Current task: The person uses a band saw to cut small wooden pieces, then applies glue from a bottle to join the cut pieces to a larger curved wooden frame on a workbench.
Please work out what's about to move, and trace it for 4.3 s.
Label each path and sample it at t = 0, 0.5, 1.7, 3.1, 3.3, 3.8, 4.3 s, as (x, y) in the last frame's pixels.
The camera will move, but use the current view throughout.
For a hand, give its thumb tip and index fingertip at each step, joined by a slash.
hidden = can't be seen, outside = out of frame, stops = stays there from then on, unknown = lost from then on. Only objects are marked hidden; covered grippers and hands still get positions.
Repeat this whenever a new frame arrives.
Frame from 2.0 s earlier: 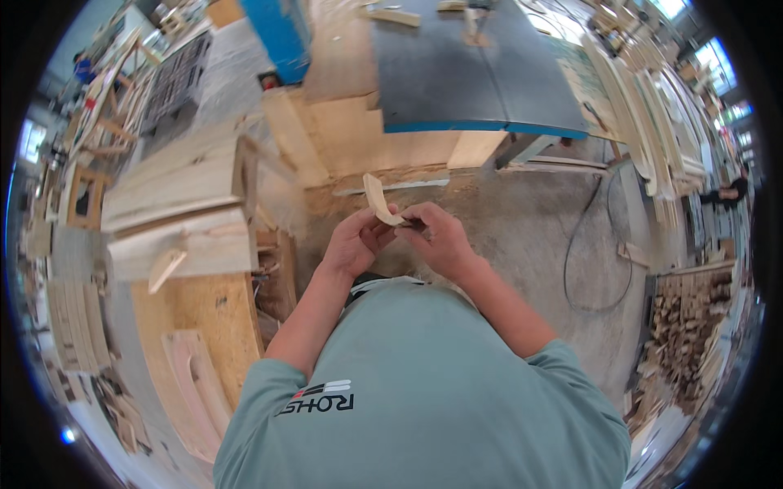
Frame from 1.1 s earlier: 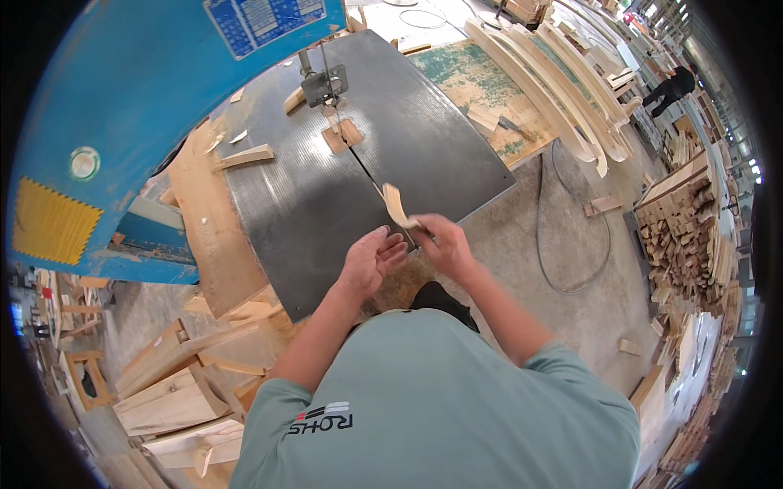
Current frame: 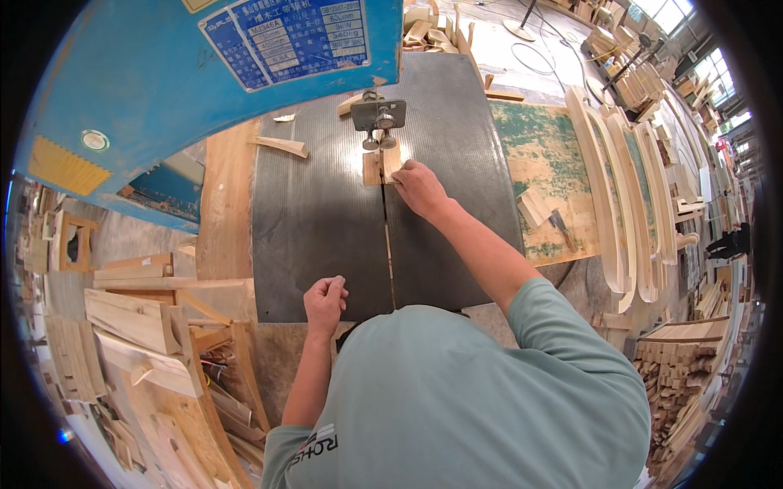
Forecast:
small curved wooden strip: (391, 161) (399, 162) (266, 362) (280, 311) (314, 287) (298, 300) (242, 415)
left hand: (339, 277)/(344, 285) (339, 277)/(344, 285) (267, 359)/(269, 356) (268, 310)/(277, 302) (305, 287)/(315, 279) (289, 301)/(294, 299) (235, 412)/(239, 409)
right hand: (399, 183)/(395, 178) (408, 184)/(409, 177) (286, 339)/(292, 351) (312, 325)/(301, 315) (347, 306)/(338, 294) (324, 306)/(319, 292) (252, 409)/(244, 399)

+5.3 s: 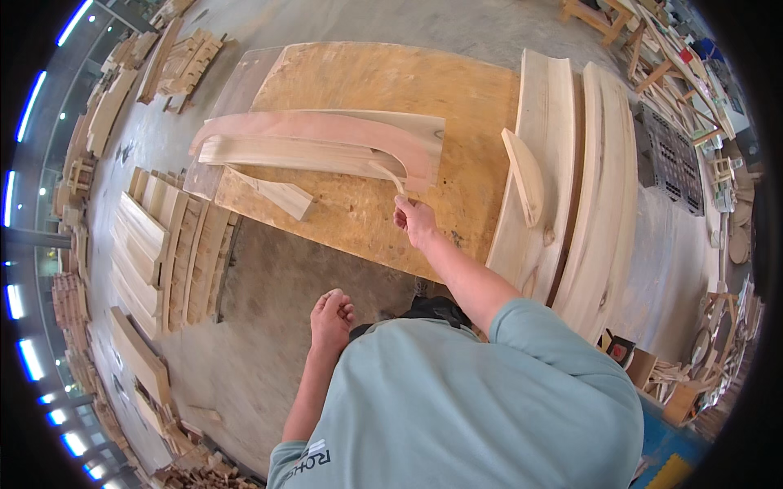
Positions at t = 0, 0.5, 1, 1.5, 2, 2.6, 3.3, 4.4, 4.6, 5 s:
small curved wooden strip: (389, 175) (390, 173) (365, 224) (376, 298) (415, 365) (462, 479) outside outside stops
left hand: (337, 291)/(338, 291) (343, 265)/(347, 265) (356, 226)/(361, 231) (366, 292)/(369, 298) (411, 361)/(409, 362) (463, 470)/(465, 473) outside outside/(479, 488) stops
right hand: (398, 195)/(400, 203) (399, 194)/(401, 202) (378, 250)/(380, 250) (377, 329)/(391, 312) (401, 391)/(429, 372) outside outside outside stops

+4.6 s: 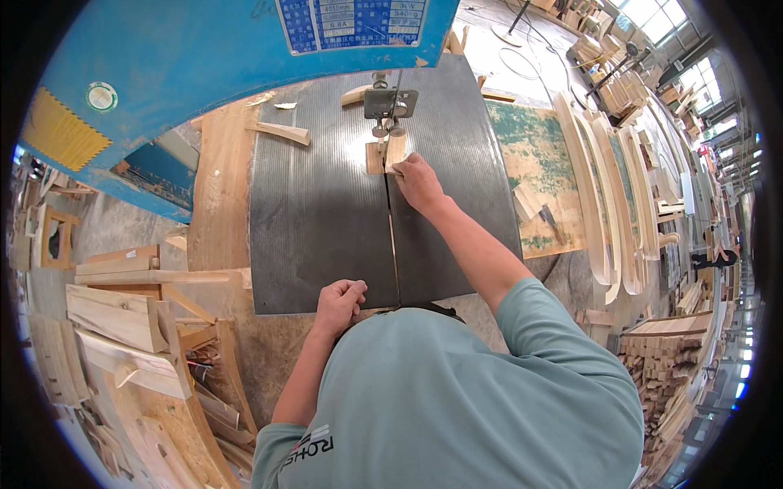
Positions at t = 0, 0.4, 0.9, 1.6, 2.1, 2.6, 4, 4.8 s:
small curved wooden strip: (395, 153) (394, 154) (392, 163) (391, 173) stops
right hand: (400, 175)/(395, 170) (398, 177)/(395, 173) (399, 186)/(395, 182) (399, 201)/(393, 192) (400, 205)/(395, 195) (407, 206)/(404, 198) stops

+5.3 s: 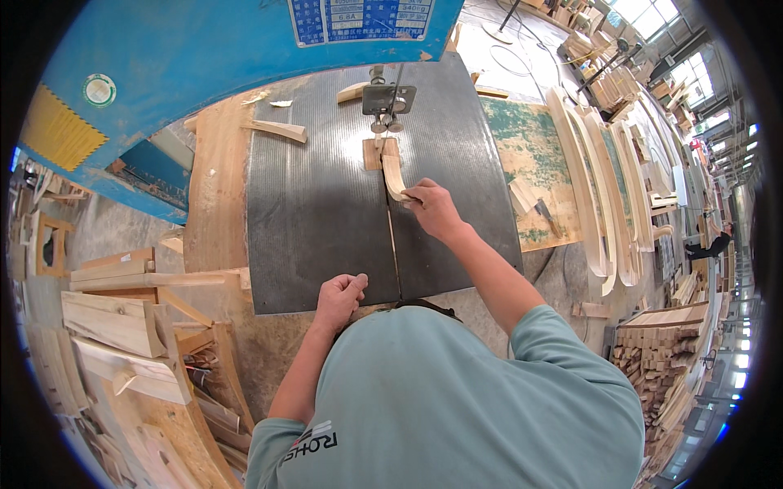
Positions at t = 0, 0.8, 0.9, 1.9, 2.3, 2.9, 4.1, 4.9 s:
small curved wooden strip: (393, 174) (391, 155) (391, 155) (397, 171) (391, 161) (395, 155) (353, 284) (252, 413)
left hand: (364, 275)/(364, 288) (364, 276)/(363, 289) (364, 276)/(363, 289) (365, 275)/(364, 288) (365, 276)/(364, 289) (365, 276)/(364, 289) (317, 271)/(325, 260) (244, 430)/(245, 423)
right hand: (410, 201)/(405, 192) (408, 175)/(404, 168) (407, 174)/(403, 167) (413, 197)/(410, 189) (402, 183)/(400, 174) (404, 178)/(404, 167) (386, 298)/(381, 286) (264, 413)/(251, 394)

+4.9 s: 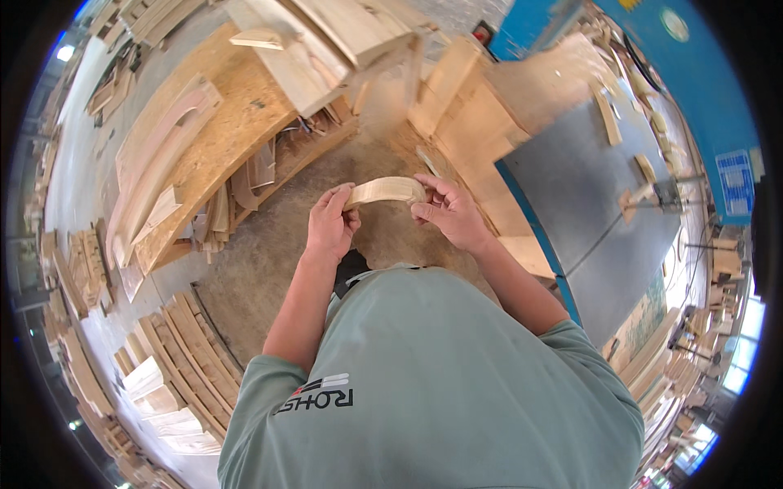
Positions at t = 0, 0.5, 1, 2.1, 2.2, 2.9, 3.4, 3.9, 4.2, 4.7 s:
small curved wooden strip: (385, 188) (243, 162) (200, 142) (210, 116) stops
left hand: (345, 187)/(351, 186) (222, 175)/(229, 176) (184, 157)/(189, 157) (178, 132)/(175, 114) (179, 133)/(176, 115) (184, 132)/(178, 113) stops
right hand: (417, 203)/(414, 179) (258, 165)/(264, 160) (215, 136)/(226, 134) (221, 117)/(228, 114) (223, 119)/(229, 118) (221, 119)/(225, 117) (220, 117)/(221, 115) stops

